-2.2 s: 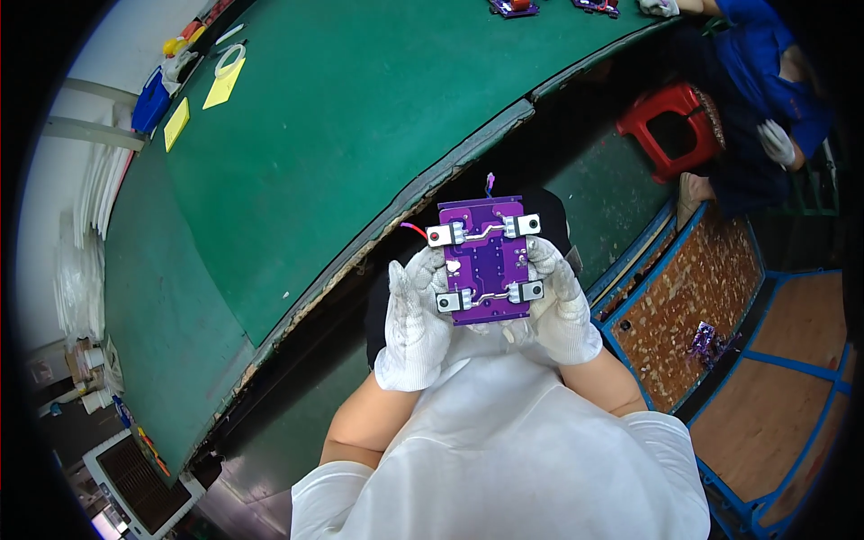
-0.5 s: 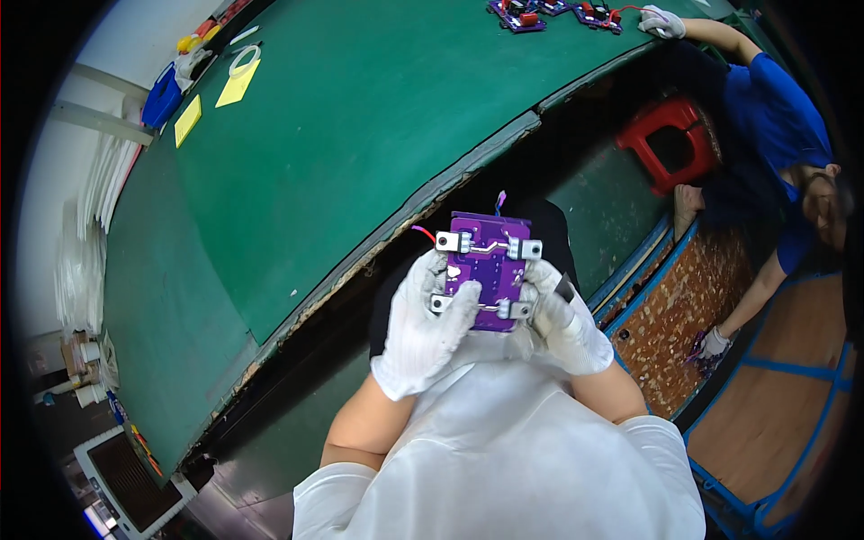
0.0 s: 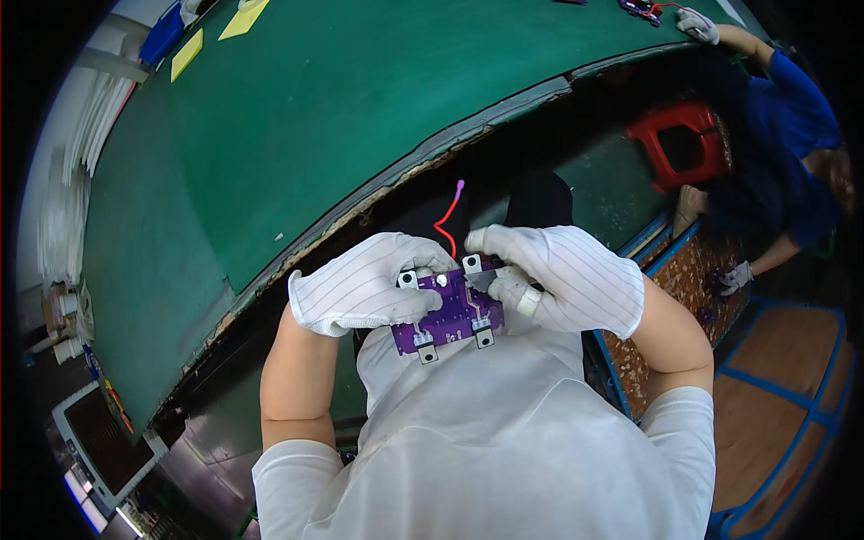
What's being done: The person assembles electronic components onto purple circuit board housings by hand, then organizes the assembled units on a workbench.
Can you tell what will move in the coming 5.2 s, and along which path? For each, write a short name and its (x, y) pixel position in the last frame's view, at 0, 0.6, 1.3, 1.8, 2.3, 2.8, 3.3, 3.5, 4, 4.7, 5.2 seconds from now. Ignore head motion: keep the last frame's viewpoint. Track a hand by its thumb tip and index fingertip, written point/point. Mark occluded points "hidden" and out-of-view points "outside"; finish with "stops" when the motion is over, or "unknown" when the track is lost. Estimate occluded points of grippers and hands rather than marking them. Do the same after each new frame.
purple circuit board with wires: (448, 309) (438, 316) (449, 318) (450, 316) (453, 311) (459, 305) (460, 270) (461, 262) (182, 154) hidden hidden
tape-wrapped scraper blade: (505, 289) (487, 291) (494, 293) (493, 293) (506, 245) (502, 262) (558, 228) (565, 239) hidden hidden (648, 310)
left hand: (434, 306)/(444, 280) (423, 309)/(440, 281) (438, 309)/(447, 288) (439, 307)/(444, 284) (439, 303)/(447, 287) (439, 296)/(450, 280) (442, 258)/(453, 242) (440, 244)/(448, 230) (173, 178)/(159, 173) (375, 128)/(350, 96) (454, 129)/(446, 61)
right hand: (503, 281)/(487, 239) (480, 288)/(479, 269) (493, 291)/(481, 271) (491, 290)/(487, 274) (500, 243)/(490, 239) (499, 260)/(483, 244) (549, 204)/(525, 205) (557, 213)/(527, 220) (578, 223)/(550, 222) (594, 280)/(591, 283) (650, 308)/(648, 310)

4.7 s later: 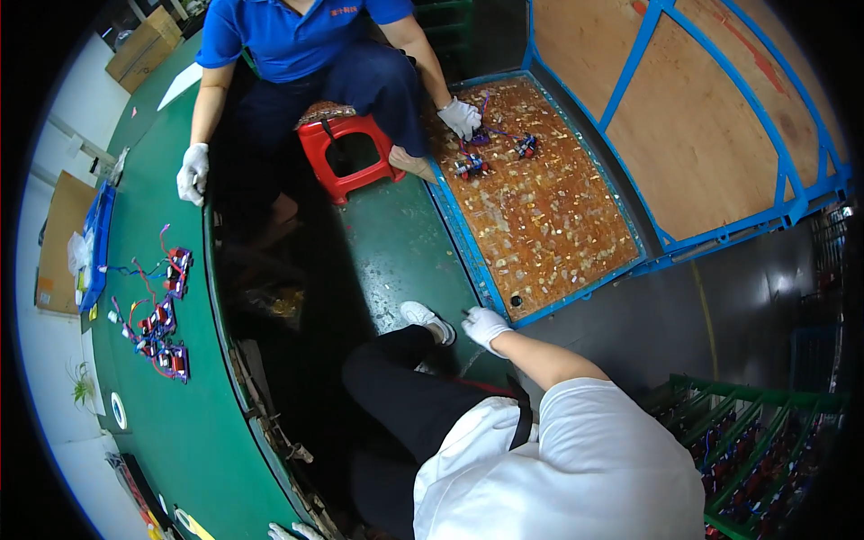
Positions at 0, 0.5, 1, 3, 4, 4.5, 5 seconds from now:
purple circuit board with wires: (527, 146) (527, 146) (522, 146) (330, 493) (375, 539) (347, 515) (362, 522)
tape-wrapped scraper blade: hidden (514, 238) (507, 155) hidden hidden (389, 491) hidden
left hand: (295, 523)/(273, 525) (297, 483)/(249, 482) (306, 507)/(255, 493) (362, 488)/(306, 488) (350, 491)/(311, 479) (351, 520)/(298, 515) (327, 496)/(332, 466)
right hand: (464, 321)/(469, 319) (512, 237)/(515, 237) (513, 161)/(511, 151) (327, 463)/(338, 464) (348, 531)/(354, 514) (318, 479)/(346, 491) (353, 517)/(346, 501)

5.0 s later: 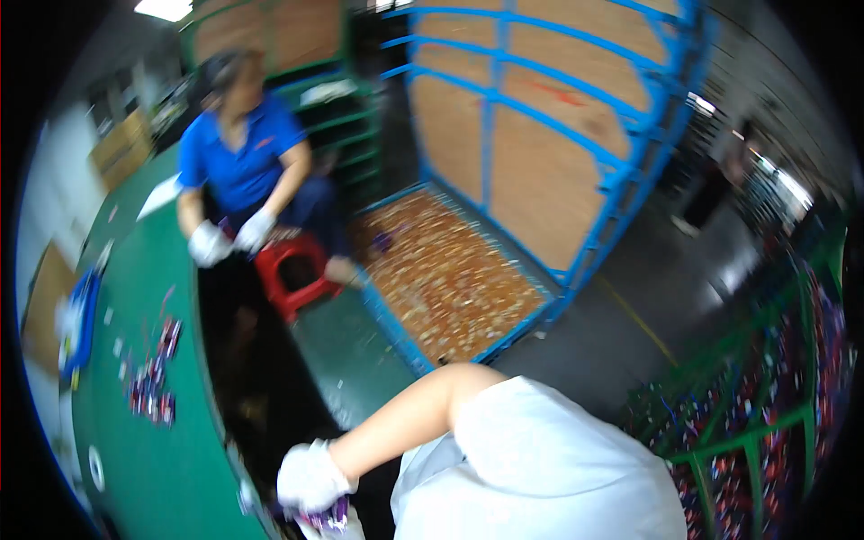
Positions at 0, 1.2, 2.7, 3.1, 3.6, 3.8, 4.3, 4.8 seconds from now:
purple circuit board with wires: (324, 513) (363, 510) (337, 492) (341, 493) (353, 476) (339, 473) (336, 501) (338, 533)
left hand: (295, 505)/(301, 482) (307, 504)/(344, 496) (301, 513)/(305, 519) (318, 514)/(314, 516) (336, 522)/(283, 512) (364, 505)/(292, 503) (377, 508)/(303, 506) outside/(331, 506)
right hand: (315, 504)/(309, 492) (293, 478)/(302, 478) (330, 478)/(332, 472) (331, 483)/(333, 476) (327, 456)/(335, 486) (315, 442)/(319, 488) (320, 494)/(313, 494) (344, 538)/(305, 502)

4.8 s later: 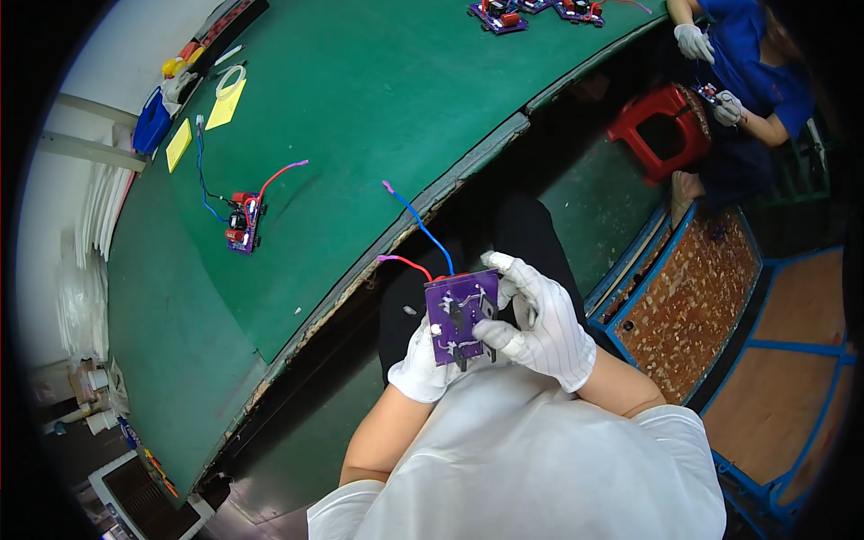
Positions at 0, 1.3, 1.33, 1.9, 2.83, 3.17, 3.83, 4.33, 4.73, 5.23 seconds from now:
purple circuit board with wires: (463, 317) (476, 311) (474, 309) (478, 289) (472, 290) (468, 289) (472, 292) (474, 297) (475, 303) (479, 305)
left hand: (441, 303)/(484, 283) (424, 299)/(431, 279) (423, 300)/(428, 282) (467, 310)/(444, 264) (378, 288)/(439, 266) (379, 285)/(434, 266) (387, 297)/(439, 269) (380, 300)/(442, 276) (380, 310)/(440, 280) (380, 306)/(445, 283)
right hand: (473, 340)/(493, 260) (503, 304)/(502, 271) (498, 316)/(497, 273) (509, 306)/(501, 266) (543, 265)/(495, 267) (544, 264)/(493, 271) (511, 319)/(496, 281) (518, 330)/(501, 278) (530, 324)/(503, 280) (568, 299)/(507, 282)

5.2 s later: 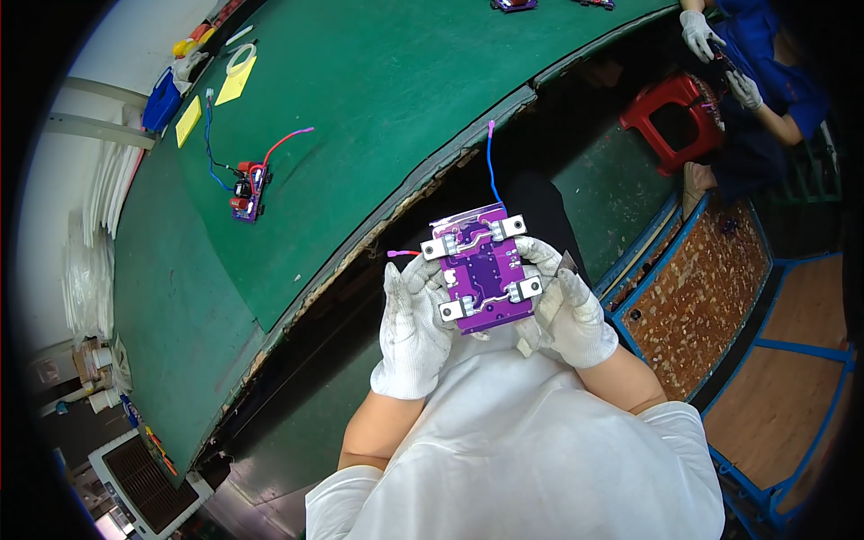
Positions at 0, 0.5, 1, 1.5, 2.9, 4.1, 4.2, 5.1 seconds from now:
purple circuit board with wires: (481, 269) (474, 267) (446, 275) (230, 259) (247, 261) stops
tape-wrapped scraper blade: (547, 305) (556, 288) hidden hidden hidden hidden hidden hidden
small black round cap: (635, 315) (635, 315) (635, 315) (635, 315) hidden (359, 181) (328, 196) (333, 178)
blue-framed hinged wooden shelf: (697, 294) (697, 294) (697, 294) (697, 294) (699, 284) (695, 290) (704, 273) (711, 282)
left hand: (377, 265)/(447, 247) (379, 277)/(423, 240) (448, 295)/(400, 217) (202, 247)/(187, 236) (199, 248)/(193, 211) (384, 165)/(375, 145) (358, 173)/(348, 152) (358, 169)/(344, 144)
right hand: (572, 264)/(510, 247) (528, 289)/(505, 244) (483, 281)/(461, 247) (599, 244)/(595, 237) (628, 306)/(623, 309) (594, 301)/(595, 299) (584, 316)/(586, 315) (596, 333)/(602, 326)

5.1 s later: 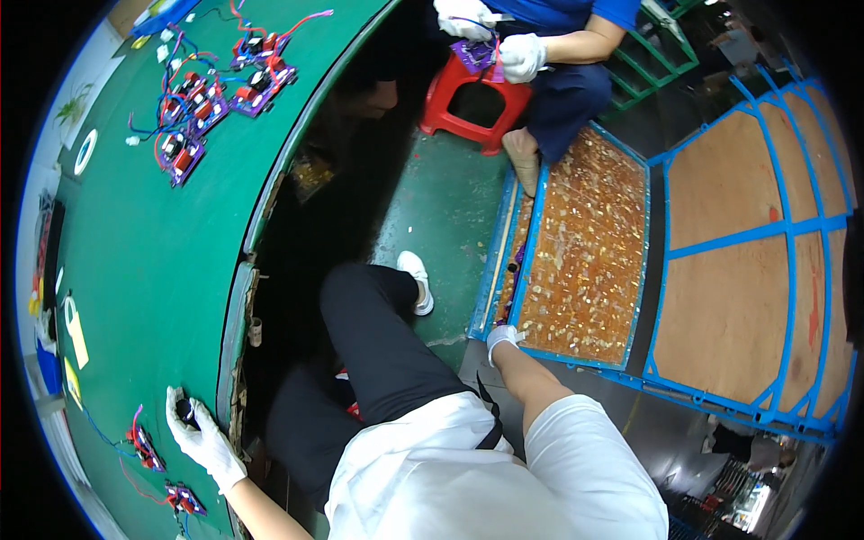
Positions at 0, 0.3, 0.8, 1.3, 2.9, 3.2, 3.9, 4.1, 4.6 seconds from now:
purple circuit board with wires: hidden hidden hidden hidden (489, 334) (291, 472) (258, 512) stops
tape-wrapped scraper blade: hidden hidden hidden hidden (536, 340) (337, 497) outside outside (276, 522)
small black round cap: (185, 410) (189, 410) (183, 406) (199, 392) (121, 305) stops
blue-framed hinged wooden shelf: (585, 246) (596, 249) (679, 270) (697, 279) (705, 293) stops
left hand: (192, 404)/(170, 389) (193, 403)/(172, 387) (192, 404)/(169, 384) (204, 388)/(184, 370) (307, 390)/(273, 365) (235, 449)/(259, 389) (213, 491)/(224, 432) (217, 496)/(227, 435) (279, 484)/(242, 451)
right hand: (497, 357)/(500, 346) (522, 365)/(521, 355) (649, 375)/(668, 372) (710, 380)/(712, 372) (538, 314)/(516, 326) (314, 501)/(319, 494) outside/(267, 529) outside/(262, 533) (238, 501)/(219, 491)

